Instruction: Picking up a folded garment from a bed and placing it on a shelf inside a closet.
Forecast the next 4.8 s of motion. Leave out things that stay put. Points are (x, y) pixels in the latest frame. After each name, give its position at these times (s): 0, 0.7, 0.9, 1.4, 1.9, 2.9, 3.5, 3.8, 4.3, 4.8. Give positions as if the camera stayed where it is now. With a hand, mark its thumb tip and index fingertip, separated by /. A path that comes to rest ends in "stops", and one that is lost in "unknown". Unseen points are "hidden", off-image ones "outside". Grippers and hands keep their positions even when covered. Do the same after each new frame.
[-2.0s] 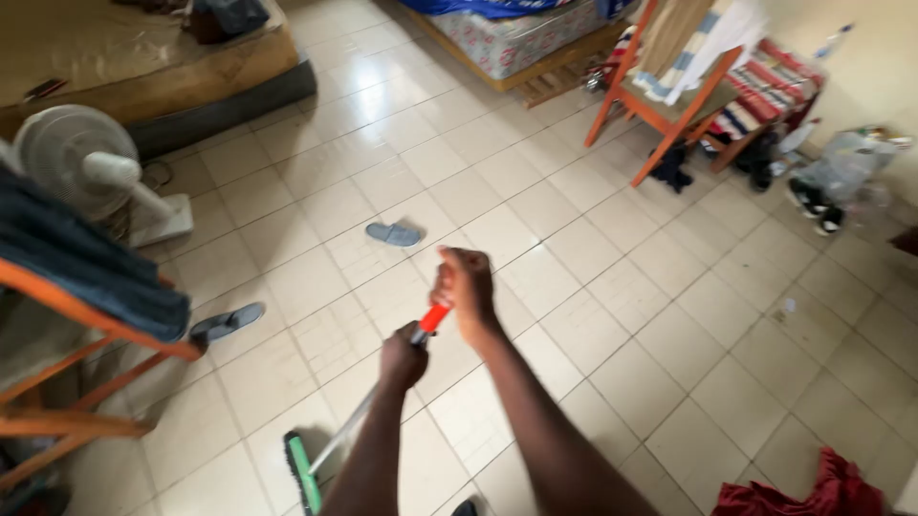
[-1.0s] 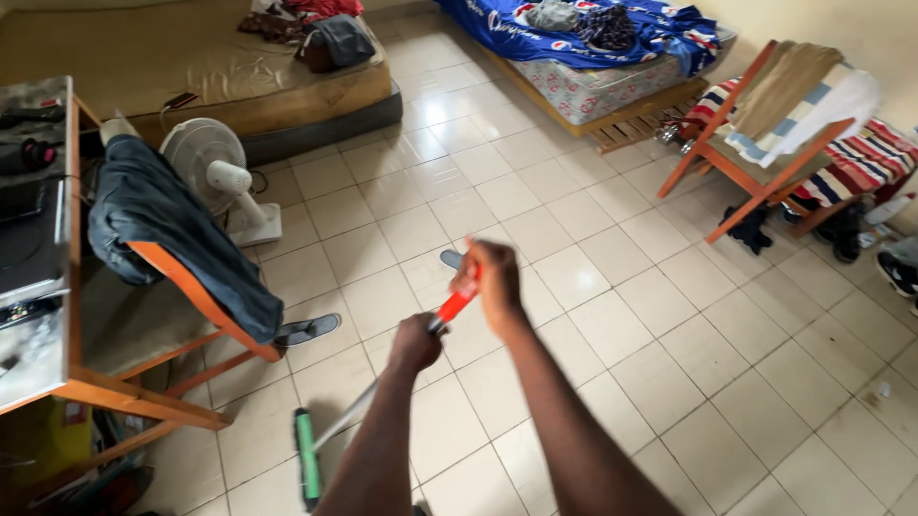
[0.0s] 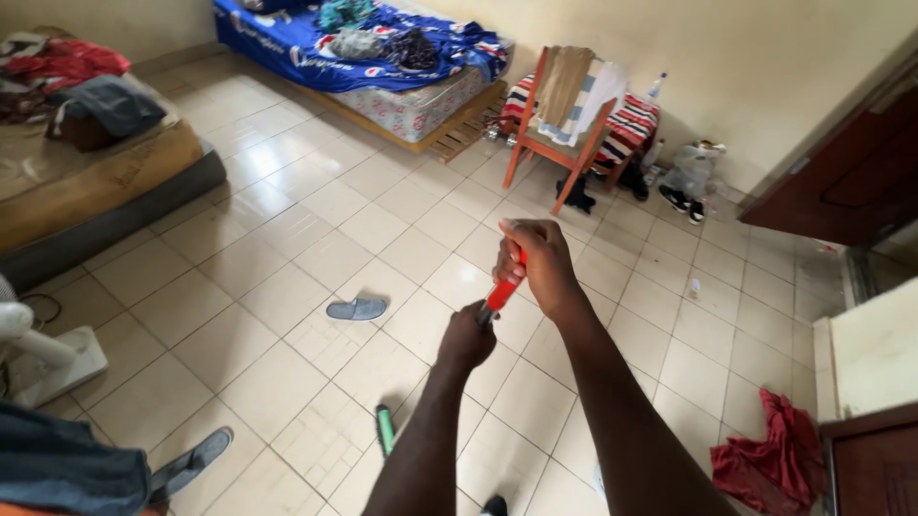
green broom with red grip: (485, 314) (373, 345) (458, 277) (502, 183) (421, 264) (432, 186) (474, 184) (501, 165) (448, 213) (572, 154)
left hand: (486, 320)/(494, 317) (412, 308)/(411, 296) (497, 241)/(498, 234) (499, 202)/(504, 207) (445, 256)/(448, 250) (429, 212)/(437, 214) (476, 208)/(486, 204) (511, 193)/(518, 194) (492, 213)/(497, 211) (573, 172)/(574, 174)
right hand: (505, 220)/(527, 256) (435, 203)/(451, 228) (527, 129)/(541, 153) (512, 78)/(527, 107) (484, 154)/(493, 175) (456, 103)/(464, 123) (495, 117)/(495, 130) (496, 95)/(500, 106) (541, 100)/(539, 128) (604, 73)/(611, 98)

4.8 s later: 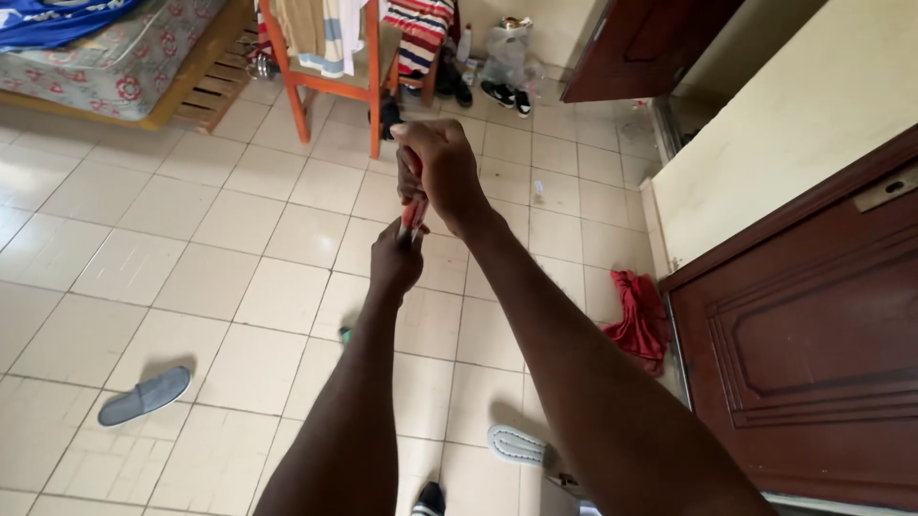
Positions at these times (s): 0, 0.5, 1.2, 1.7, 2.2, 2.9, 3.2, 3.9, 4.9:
green broom with red grip: (406, 235) (425, 238) (459, 222) (364, 224) (282, 294) (258, 86) (199, 95) (324, 47) (348, 40)
left hand: (420, 231)/(422, 230) (429, 241)/(433, 245) (467, 226)/(463, 225) (388, 223)/(390, 227) (306, 296)/(315, 298) (300, 97)/(304, 107) (228, 122)/(217, 118) (348, 66)/(349, 76) (376, 61)/(379, 86)
right hand: (400, 126)/(427, 166) (420, 123)/(449, 153) (438, 152)/(443, 156) (311, 125)/(351, 151) (270, 199)/(290, 224) outside (184, 10)/(189, 28) outside outside

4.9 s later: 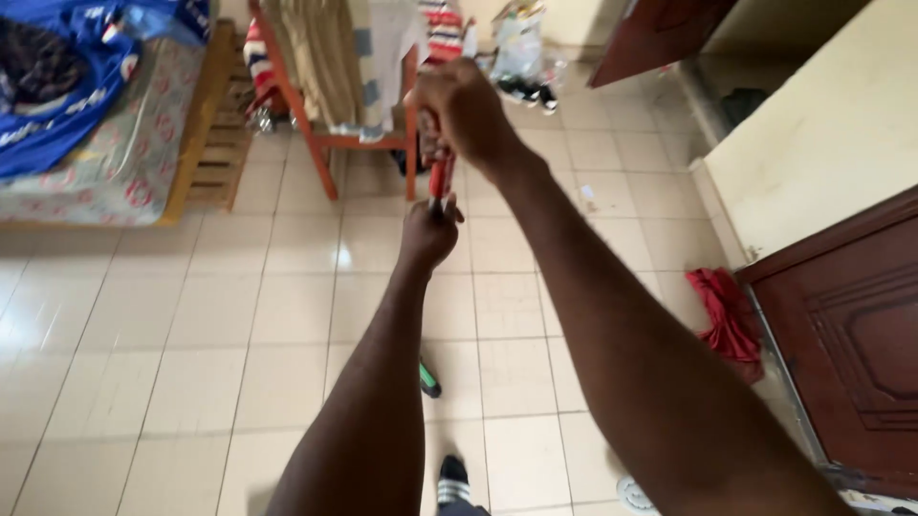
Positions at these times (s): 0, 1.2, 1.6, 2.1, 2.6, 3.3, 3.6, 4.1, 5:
green broom with red grip: (436, 204) (130, 408) (315, 235) (202, 194) (292, 215) (257, 158) outside outside outside
left hand: (454, 196)/(458, 223) (218, 340)/(213, 327) (351, 225)/(348, 222) (243, 193)/(245, 223) (313, 224)/(311, 216) (301, 169)/(302, 183) (118, 239)/(121, 248) outside (64, 261)/(76, 252)
right hand: (413, 96)/(441, 116) (163, 276)/(163, 294) (286, 133)/(303, 157) (119, 67)/(161, 98) (289, 113)/(286, 130) (184, 34)/(218, 62) outside/(9, 152) outside outside

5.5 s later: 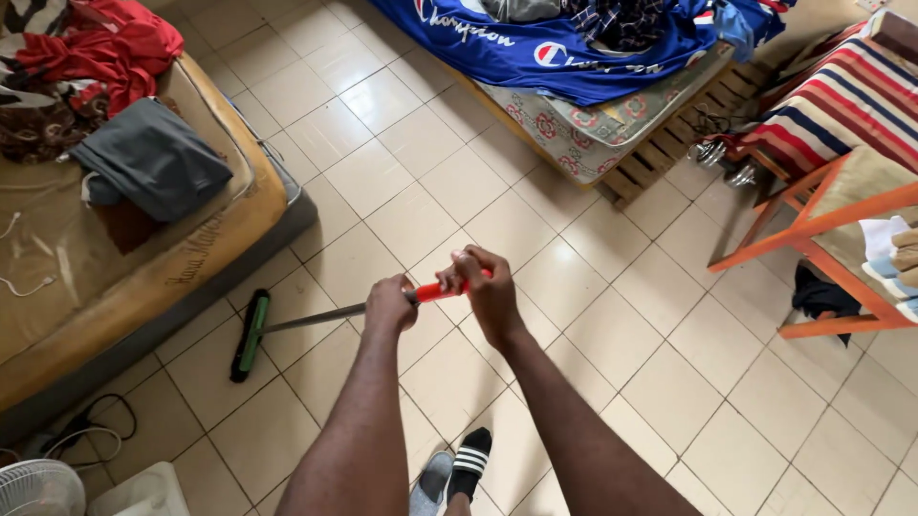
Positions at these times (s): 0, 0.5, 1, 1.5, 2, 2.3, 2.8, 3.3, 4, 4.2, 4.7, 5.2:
green broom with red grip: (354, 310) (549, 293) (627, 290) (489, 274) (811, 345) outside (714, 241) outside (917, 140) (820, 147) outside outside
left hand: (409, 301)/(411, 290) (613, 291)/(621, 284) (723, 270)/(725, 270) (537, 272)/(542, 269) (878, 357)/(895, 356) outside (738, 250)/(744, 244) outside (854, 165)/(853, 167) (774, 172)/(783, 179) outside outside
right hand: (456, 253)/(461, 278) (748, 247)/(751, 278) outside (638, 224)/(640, 258) outside outside outside outside outside outside outside outside

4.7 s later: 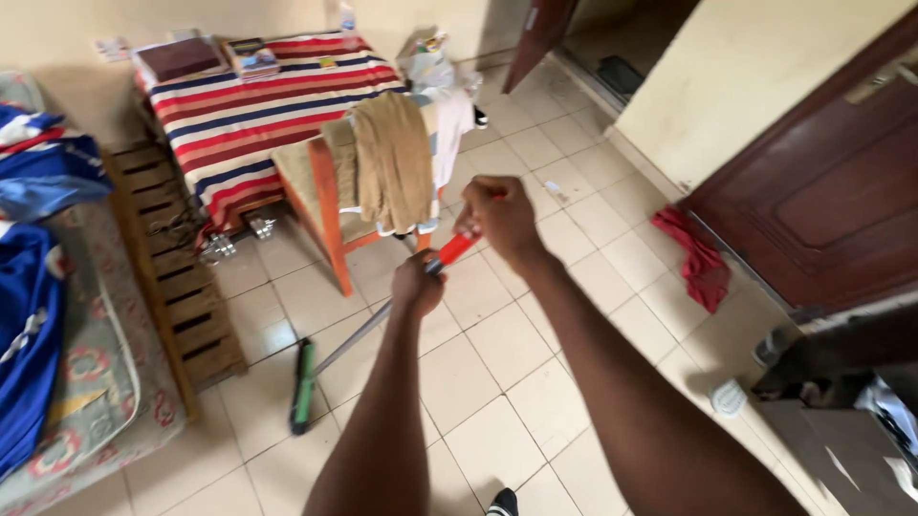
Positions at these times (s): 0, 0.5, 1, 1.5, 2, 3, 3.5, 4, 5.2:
green broom with red grip: (384, 311) (550, 228) (488, 201) (417, 268) (392, 290) (468, 384) (540, 332) (647, 194) (665, 221)
left hand: (442, 273)/(437, 255) (556, 227)/(548, 227) (481, 217)/(465, 215) (388, 252)/(394, 260) (418, 279)/(412, 276) (462, 373)/(435, 373) (540, 317)/(525, 322) (632, 192)/(626, 202) (641, 220)/(641, 234)
right hand: (465, 191)/(471, 212) (607, 124)/(612, 164) (546, 108)/(530, 149) (434, 224)/(445, 258) (437, 259)/(453, 286) (502, 331)/(533, 370) (597, 237)/(625, 263) (702, 87)/(741, 113) (723, 111)/(742, 146)

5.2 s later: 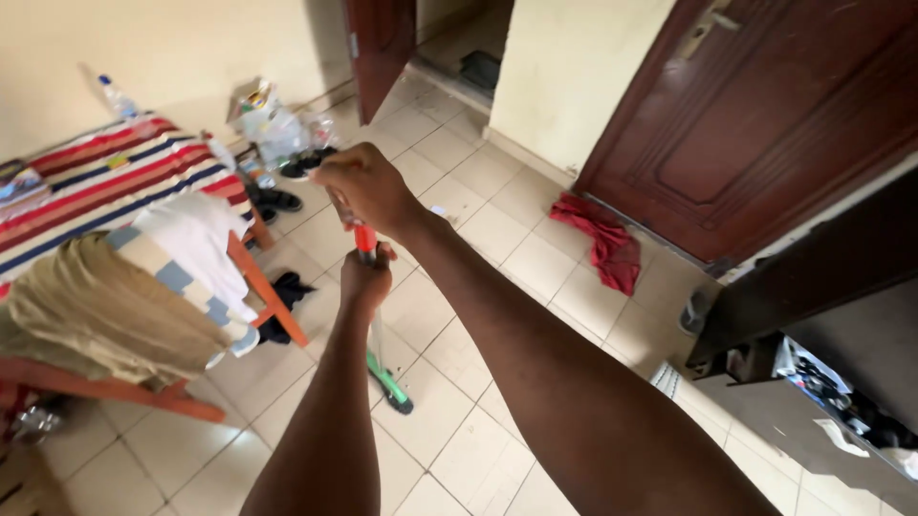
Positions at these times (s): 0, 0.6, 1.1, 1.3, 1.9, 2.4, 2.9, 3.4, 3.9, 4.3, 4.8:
green broom with red grip: (367, 259) (401, 424) outside outside outside outside outside (861, 402) (880, 356) (826, 262) (810, 237)
left hand: (387, 246)/(393, 258) (475, 364)/(436, 375) (565, 495)/(526, 507) (566, 496)/(531, 498) outside outside outside (798, 376)/(769, 376) (806, 336)/(785, 344) (769, 266)/(752, 272) (757, 232)/(733, 230)
right hand: (318, 171)/(352, 197) (401, 270)/(442, 312) (531, 402)/(538, 457) (555, 453)/outside outside outside outside outside outside outside (913, 98)/(910, 118)

